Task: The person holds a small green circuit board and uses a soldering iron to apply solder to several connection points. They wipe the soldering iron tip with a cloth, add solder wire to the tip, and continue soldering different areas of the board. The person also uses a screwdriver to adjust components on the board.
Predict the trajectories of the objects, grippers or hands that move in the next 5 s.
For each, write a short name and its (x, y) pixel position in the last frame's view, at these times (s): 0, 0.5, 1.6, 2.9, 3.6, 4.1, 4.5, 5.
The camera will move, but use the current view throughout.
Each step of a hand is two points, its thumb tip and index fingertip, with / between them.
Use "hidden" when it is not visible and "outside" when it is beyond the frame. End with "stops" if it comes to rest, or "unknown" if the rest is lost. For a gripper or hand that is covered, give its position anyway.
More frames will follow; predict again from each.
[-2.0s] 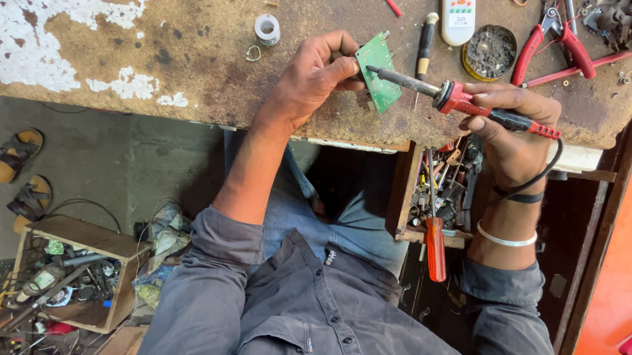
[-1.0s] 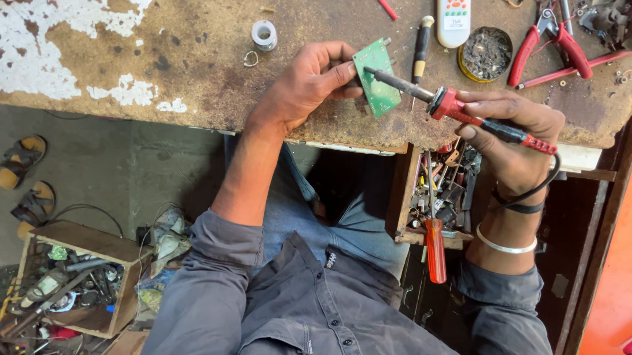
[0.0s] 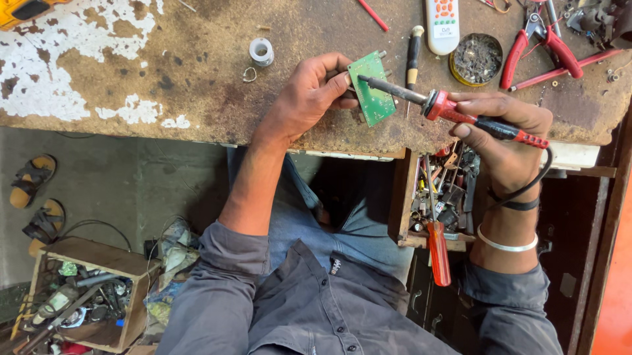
small green circuit board: (371, 89) (374, 80) (375, 60) (376, 59) (372, 63) (371, 63) (373, 72) (370, 74)
red and black soldering iron: (449, 108) (449, 106) (476, 94) (455, 93) (453, 100) stops
left hand: (351, 76)/(357, 82) (354, 72)/(367, 71) (351, 61)/(363, 58) (352, 57)/(364, 54) (352, 66)/(361, 58) (351, 64)/(359, 60) (352, 68)/(361, 65) (350, 70)/(358, 68)
right hand: (453, 128)/(460, 112) (453, 128)/(459, 108) (481, 118)/(487, 95) (463, 116)/(468, 94) (459, 121)/(467, 102) (456, 123)/(462, 103) (458, 122)/(465, 101) (454, 128)/(462, 108)

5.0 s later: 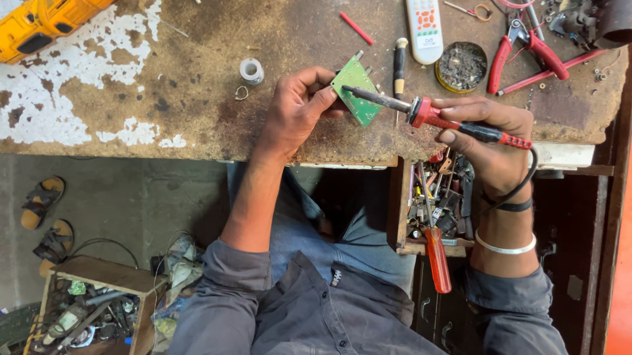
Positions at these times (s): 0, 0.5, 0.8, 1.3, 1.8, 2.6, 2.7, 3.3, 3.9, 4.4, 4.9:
small green circuit board: (357, 91) (355, 95) (357, 95) (356, 92) (359, 92) (358, 101) (358, 103) (356, 108) (354, 106) (348, 105) (338, 101)
red and black soldering iron: (433, 115) (433, 114) (441, 113) (432, 116) (435, 117) (438, 110) (438, 110) (440, 114) (435, 115) (424, 123) (422, 124)
left hand: (337, 88)/(345, 86) (336, 89)/(345, 86) (336, 90)/(346, 86) (336, 90)/(348, 84) (339, 90)/(348, 87) (338, 96)/(350, 90) (337, 96)/(349, 93) (335, 97)/(348, 100) (335, 98)/(347, 96) (327, 97)/(339, 97) (332, 95)/(338, 88)
right hand: (438, 139)/(445, 120) (442, 132)/(444, 112) (447, 132)/(451, 110) (435, 137)/(443, 119) (438, 136)/(447, 121) (447, 132)/(450, 113) (451, 131)/(454, 113) (448, 137)/(453, 119) (442, 139)/(448, 120) (428, 144)/(433, 129) (452, 147)/(454, 126)

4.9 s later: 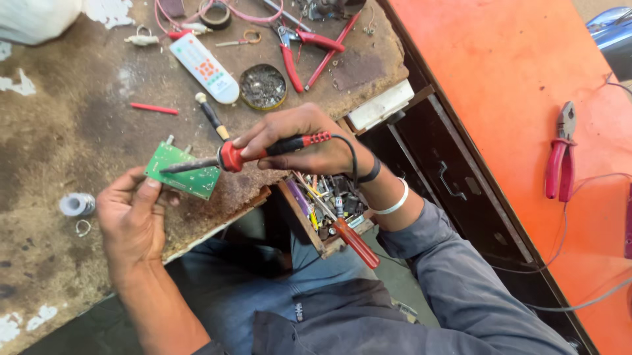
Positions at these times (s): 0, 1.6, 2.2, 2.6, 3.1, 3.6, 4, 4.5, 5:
small green circuit board: (184, 171) (166, 123) stops
red and black soldering iron: (242, 155) (400, 63) (355, 43) stops
left hand: (155, 179)/(159, 169) (145, 171)/(144, 167) (157, 179)/(158, 175) (189, 183)/(179, 178) (186, 185)/(177, 181) (198, 181)/(190, 174) (200, 185)/(190, 185) (181, 186)/(175, 188) (185, 184)/(180, 179)
right hand: (261, 166)/(246, 151) (392, 69)/(397, 57) (365, 60)/(364, 54) (184, 177)/(172, 171) (200, 175)/(195, 168) (210, 179)/(202, 169) (209, 191)/(212, 172) (208, 186)/(198, 166) (206, 188)/(190, 176)

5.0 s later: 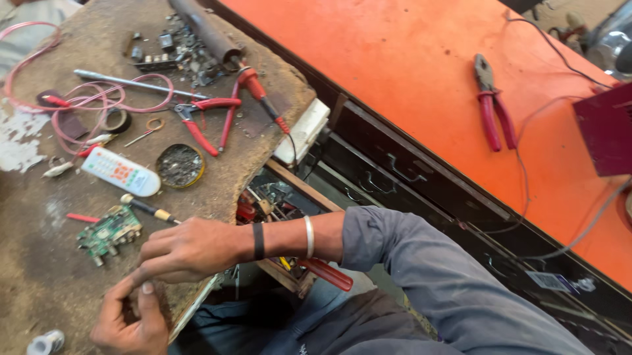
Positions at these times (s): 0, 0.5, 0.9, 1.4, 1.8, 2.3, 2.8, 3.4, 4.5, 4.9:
small green circuit board: (110, 234) (110, 234) (110, 234) (110, 234) (110, 234) (110, 234) (110, 225) (123, 257) (113, 261) (96, 273)
left hand: (146, 284)/(142, 280) (145, 282)/(133, 274) (147, 288)/(131, 284) (146, 296)/(129, 292) (149, 302)/(131, 298) (129, 297)/(107, 293) (136, 241)/(88, 233) (88, 271)/(92, 266) (77, 276)/(67, 267) (64, 284)/(45, 279)
right hand: (160, 283)/(138, 282) (156, 276)/(145, 272) (151, 284)/(138, 278) (148, 289)/(134, 285) (150, 290)/(136, 285) (151, 264)/(141, 261) (173, 137)/(168, 130) (180, 160)/(176, 158) (163, 175)/(173, 170) (140, 226)/(140, 223)

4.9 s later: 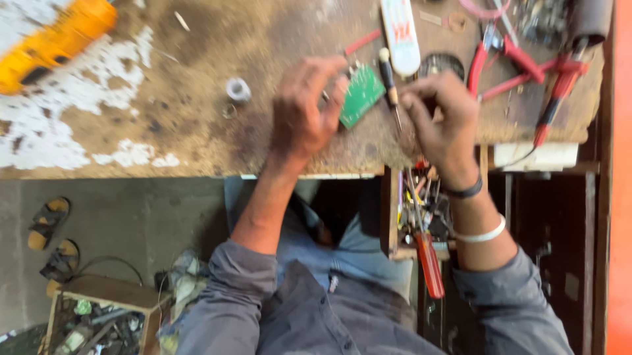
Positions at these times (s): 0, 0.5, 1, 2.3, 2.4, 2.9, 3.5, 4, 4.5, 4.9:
left hand: (344, 80)/(341, 63) (349, 91)/(341, 77) (369, 120)/(365, 104) (356, 116)/(352, 110) (356, 117)/(353, 109) (357, 118)/(354, 109) (358, 113)/(353, 105) (347, 112)/(346, 96) (353, 118)/(353, 105) (354, 118)/(354, 105)
right hand: (405, 95)/(411, 94) (404, 100)/(408, 90) (394, 113)/(390, 106) (371, 125)/(369, 110) (371, 127)/(366, 109) (376, 129)/(365, 111) (401, 112)/(394, 96) (390, 115)/(391, 100) (360, 140)/(385, 86) (359, 141)/(389, 84)

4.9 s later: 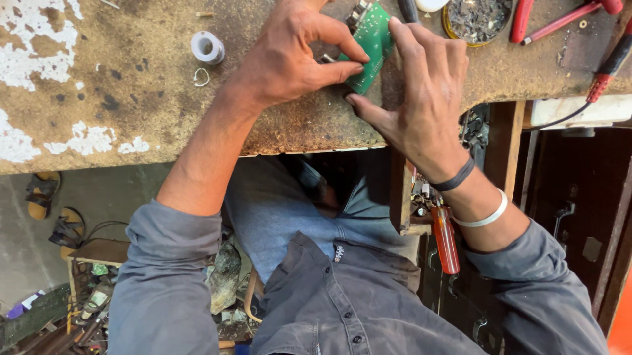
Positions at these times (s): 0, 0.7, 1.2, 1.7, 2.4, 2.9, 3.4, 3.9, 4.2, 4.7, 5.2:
red and black soldering iron: (616, 55) (616, 55) (616, 55) (616, 55) (616, 55) outside outside outside outside outside outside
left hand: (354, 75)/(354, 58) (349, 71)/(353, 57) (362, 84)/(363, 67) (366, 87)/(368, 66) (360, 81)/(358, 65) (380, 74)/(382, 56) (376, 71)/(377, 57) (379, 68)/(377, 56) (378, 69)/(374, 56) (372, 68)/(375, 55) (373, 61)/(377, 51)
right hand: (361, 101)/(402, 27) (345, 102)/(418, 20) (363, 95)/(379, 79) (371, 86)/(379, 75) (389, 90)/(398, 72) outside outside outside outside outside outside

